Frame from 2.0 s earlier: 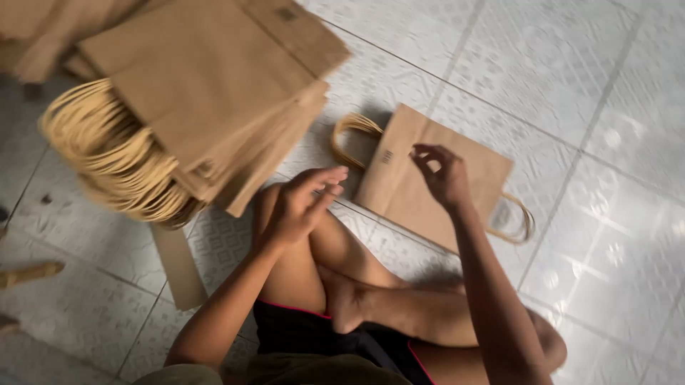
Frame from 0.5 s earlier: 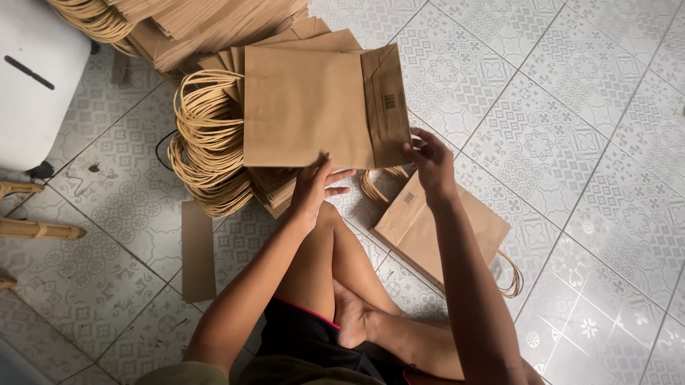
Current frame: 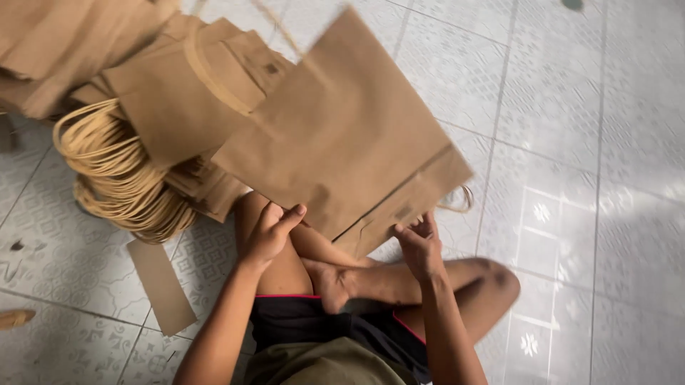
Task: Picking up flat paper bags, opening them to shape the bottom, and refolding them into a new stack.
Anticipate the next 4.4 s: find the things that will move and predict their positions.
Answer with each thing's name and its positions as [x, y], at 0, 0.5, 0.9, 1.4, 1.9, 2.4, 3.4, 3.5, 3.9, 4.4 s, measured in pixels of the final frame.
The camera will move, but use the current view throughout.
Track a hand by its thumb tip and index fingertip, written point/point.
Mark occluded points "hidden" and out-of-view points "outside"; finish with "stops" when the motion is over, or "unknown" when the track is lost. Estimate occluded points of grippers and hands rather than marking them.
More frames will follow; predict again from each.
brown paper bag with twisted handles: [345, 139] [408, 301] [414, 305] [408, 273] [408, 305] [434, 284] [424, 331] [421, 328] [426, 335] [460, 347]
left hand: [297, 214]/[298, 201] [341, 268]/[326, 269] [335, 265]/[344, 267] [310, 289]/[312, 265] [335, 308]/[334, 295] [379, 344]/[375, 320] [374, 376]/[371, 356] [369, 380]/[373, 344] outside [339, 339]/[360, 316]
right hand: [394, 229]/[413, 210] [499, 313]/[469, 288] [466, 303]/[462, 296] [496, 331]/[480, 318] [490, 349]/[492, 331] [455, 374]/[467, 327] [468, 373]/[492, 329] [475, 373]/[496, 332] [457, 376]/[498, 335] [512, 369]/[527, 342]

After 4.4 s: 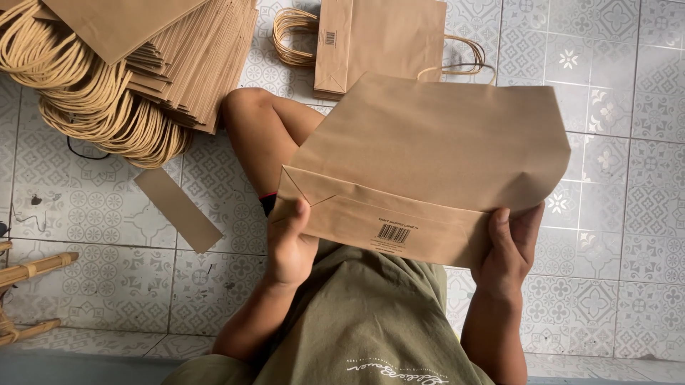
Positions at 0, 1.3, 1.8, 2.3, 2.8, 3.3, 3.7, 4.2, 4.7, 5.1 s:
brown paper bag with twisted handles: [425, 168] [422, 163] [419, 129] [414, 108] [395, 178] [362, 171] [336, 142] [397, 104] [388, 134] [401, 133]
left hand: [304, 203]/[324, 178] [319, 211]/[318, 217] [336, 223]/[310, 157] [317, 186]/[308, 169] [327, 168]/[313, 154] [333, 177]/[304, 146] [343, 199]/[331, 141] [385, 193]/[392, 149] [379, 175]/[373, 109] [358, 172]/[370, 123]
right hand: [507, 212]/[523, 182] [483, 214]/[509, 179] [468, 219]/[480, 200] [455, 203]/[461, 191] [441, 198]/[452, 191] [410, 218]/[410, 205] [370, 234]/[373, 211] [372, 190]/[386, 163] [394, 175]/[387, 142] [406, 160]/[428, 122]

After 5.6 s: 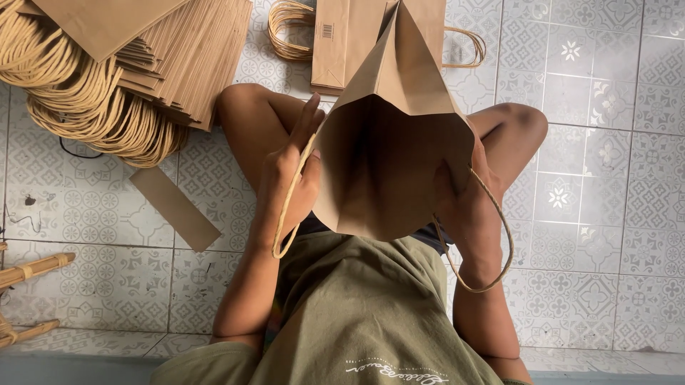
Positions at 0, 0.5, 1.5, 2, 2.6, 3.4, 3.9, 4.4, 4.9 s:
brown paper bag with twisted handles: [394, 139] [420, 112] [359, 49] [376, 23] [382, 25] stops
left hand: [313, 158]/[317, 98] [397, 199]/[406, 143] [289, 59]/[271, 41] [315, 25]/[300, 2] [327, 32]/[311, 8] [339, 36]/[324, 10] [342, 28]/[359, 12] [360, 37]/[358, 16] [361, 43]/[358, 25]
right hand: [443, 168]/[461, 119] [423, 142]/[470, 142] [470, 57]/[444, 64] [441, 53]/[445, 66] [444, 32]/[461, 21] [432, 39]/[446, 34] [427, 41]/[443, 34] [427, 44]/[442, 26] [352, 27]/outside

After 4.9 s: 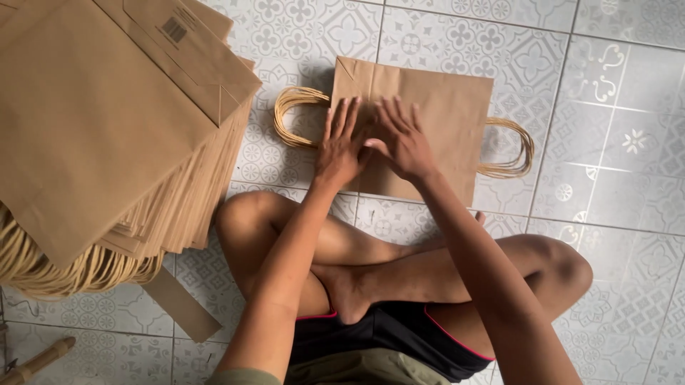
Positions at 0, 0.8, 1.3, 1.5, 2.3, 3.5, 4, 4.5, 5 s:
left hand: [374, 148]/[372, 125] [373, 141]/[373, 119] [375, 142]/[375, 118] [375, 143]/[375, 119] [323, 172]/[320, 157] [324, 170]/[321, 168] [330, 169]/[326, 181] [331, 175]/[327, 186] [331, 173]/[329, 175]
right hand: [362, 145]/[377, 103] [359, 86]/[380, 56] [382, 109]/[399, 73] [419, 107]/[441, 73] [428, 210]/[434, 185] [460, 173]/[459, 177] [460, 172]/[453, 186] [455, 171]/[453, 185] [454, 171]/[454, 185]

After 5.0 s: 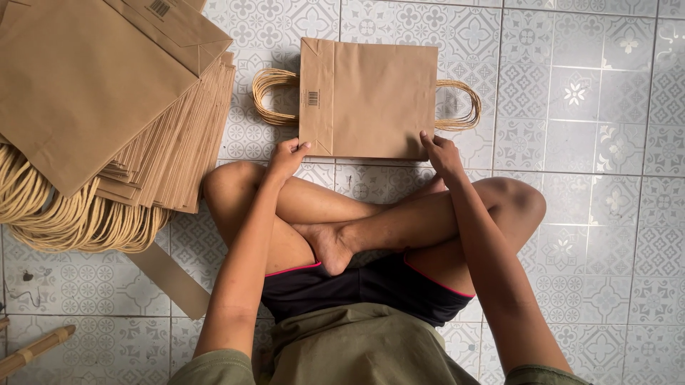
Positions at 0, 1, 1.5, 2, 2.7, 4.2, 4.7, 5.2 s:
brown paper bag with twisted handles: [94, 80] [136, 106] [187, 105] [339, 143] [366, 295] [375, 363] [382, 347] [382, 355]
left hand: [310, 146]/[310, 150] [96, 215]/[147, 182] [191, 205]/[213, 194] [306, 237]/[298, 206] [283, 338]/[299, 301] outside outside outside
right hand: [420, 133]/[424, 150] [217, 71]/[235, 82] [284, 136]/[290, 129] [391, 270]/[421, 220] [512, 356]/[471, 318] outside outside outside

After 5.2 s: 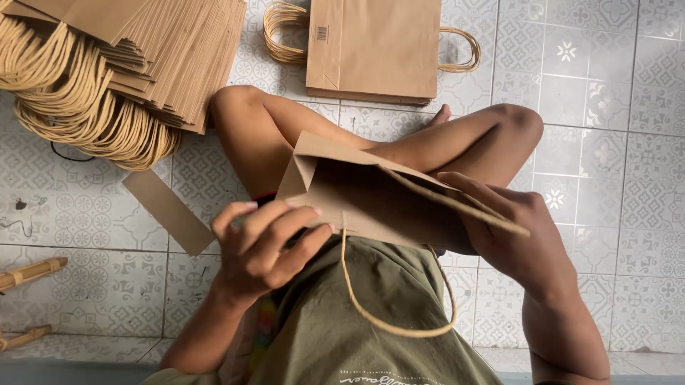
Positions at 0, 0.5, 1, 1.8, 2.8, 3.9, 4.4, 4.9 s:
brown paper bag with twisted handles: [380, 195] [375, 198] [381, 197] [378, 200] [401, 152] [396, 154] [384, 149] [357, 158]
left hand: [325, 217]/[330, 221] [347, 234]/[355, 230] [337, 250]/[345, 248] [301, 166]/[287, 141] [292, 173]/[307, 161] [337, 192]/[313, 135] [308, 188]/[282, 131] [284, 199]/[255, 144]
right hand: [464, 204]/[447, 179] [451, 203]/[437, 163] [449, 187]/[454, 156] [447, 213]/[429, 197] [482, 153]/[475, 153] [420, 196]/[432, 174] [478, 191]/[479, 185] [463, 210]/[461, 205]

